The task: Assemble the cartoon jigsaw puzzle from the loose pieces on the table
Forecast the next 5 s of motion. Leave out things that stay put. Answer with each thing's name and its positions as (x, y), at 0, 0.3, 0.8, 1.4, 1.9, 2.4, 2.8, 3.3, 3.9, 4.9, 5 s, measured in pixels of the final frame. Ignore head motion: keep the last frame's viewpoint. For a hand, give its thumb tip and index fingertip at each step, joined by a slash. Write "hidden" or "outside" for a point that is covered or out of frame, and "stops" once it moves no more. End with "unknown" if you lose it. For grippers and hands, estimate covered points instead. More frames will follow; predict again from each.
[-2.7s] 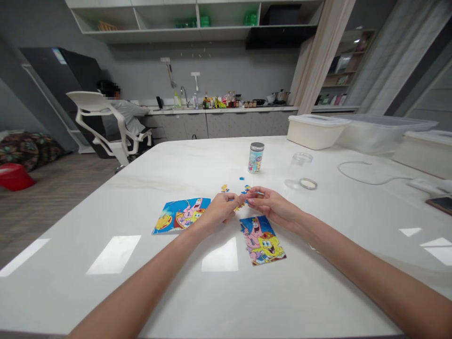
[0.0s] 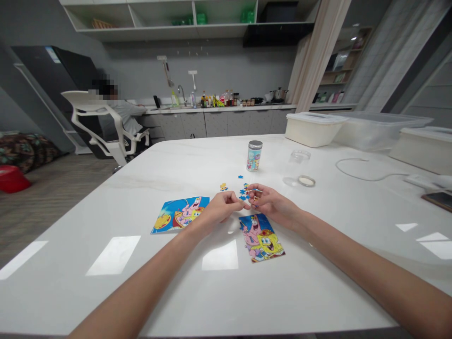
left hand: (246, 206)/(235, 207) (247, 206)/(239, 207) (243, 211)/(232, 208) (250, 210)/(239, 211) (252, 209)/(242, 213) (249, 202)/(247, 209) (245, 200)/(248, 207) (241, 195)/(245, 204) (245, 210)/(242, 208) (240, 209)/(239, 205) (239, 208)/(238, 205)
right hand: (254, 206)/(250, 190) (251, 203)/(251, 189) (258, 204)/(253, 190) (260, 203)/(251, 193) (257, 200)/(251, 194) (247, 194)/(251, 192) (249, 193)/(251, 191) (253, 196)/(252, 190) (261, 203)/(253, 191) (251, 199)/(251, 192) (250, 198)/(251, 193)

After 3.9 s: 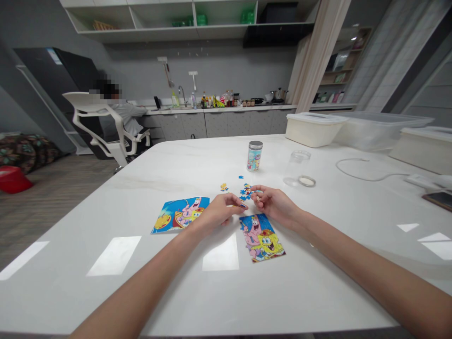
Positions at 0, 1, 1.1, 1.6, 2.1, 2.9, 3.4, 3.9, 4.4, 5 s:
right hand: (261, 203)/(253, 191) (251, 199)/(252, 192) (251, 198)/(252, 193) (251, 194)/(251, 194) (255, 202)/(251, 192) (247, 192)/(247, 190) (250, 196)/(249, 193) (252, 208)/(250, 192) (250, 202)/(251, 191) (252, 203)/(252, 190)

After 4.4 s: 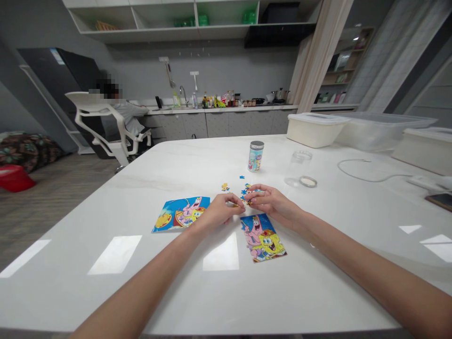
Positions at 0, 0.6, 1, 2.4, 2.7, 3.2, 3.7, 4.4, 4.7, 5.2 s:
left hand: (248, 210)/(243, 210) (248, 206)/(245, 205) (245, 205)/(245, 203) (241, 211)/(243, 205) (243, 210)/(249, 209) (235, 207)/(242, 208) (234, 206)/(238, 207) (237, 209)/(236, 214) (238, 205)/(237, 208) (245, 203)/(243, 197)

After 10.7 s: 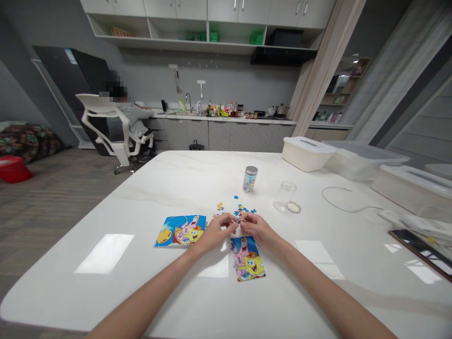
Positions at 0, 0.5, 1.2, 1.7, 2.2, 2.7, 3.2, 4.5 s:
right hand: (239, 224)/(242, 223) (239, 226)/(240, 223) (240, 225)/(241, 224) (237, 234)/(238, 221) (237, 233)/(238, 221) stops

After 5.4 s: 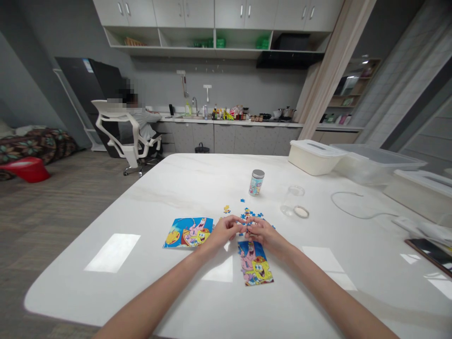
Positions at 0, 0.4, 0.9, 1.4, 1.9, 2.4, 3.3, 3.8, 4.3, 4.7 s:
left hand: (245, 226)/(245, 224) (246, 225)/(244, 227) (247, 228)/(243, 231) (247, 225)/(241, 229) (246, 225)/(247, 227) (246, 225)/(242, 229) (228, 230)/(232, 231) (222, 231)/(227, 237) (238, 240)/(239, 225) (240, 242)/(237, 234)
right hand: (247, 227)/(247, 224) (245, 229)/(246, 226) (246, 228)/(245, 226) (245, 228)/(244, 229) (247, 229)/(245, 225) (242, 233)/(240, 234) (253, 222)/(257, 222) (252, 221)/(252, 219) (243, 231)/(242, 228) (241, 235)/(243, 233)

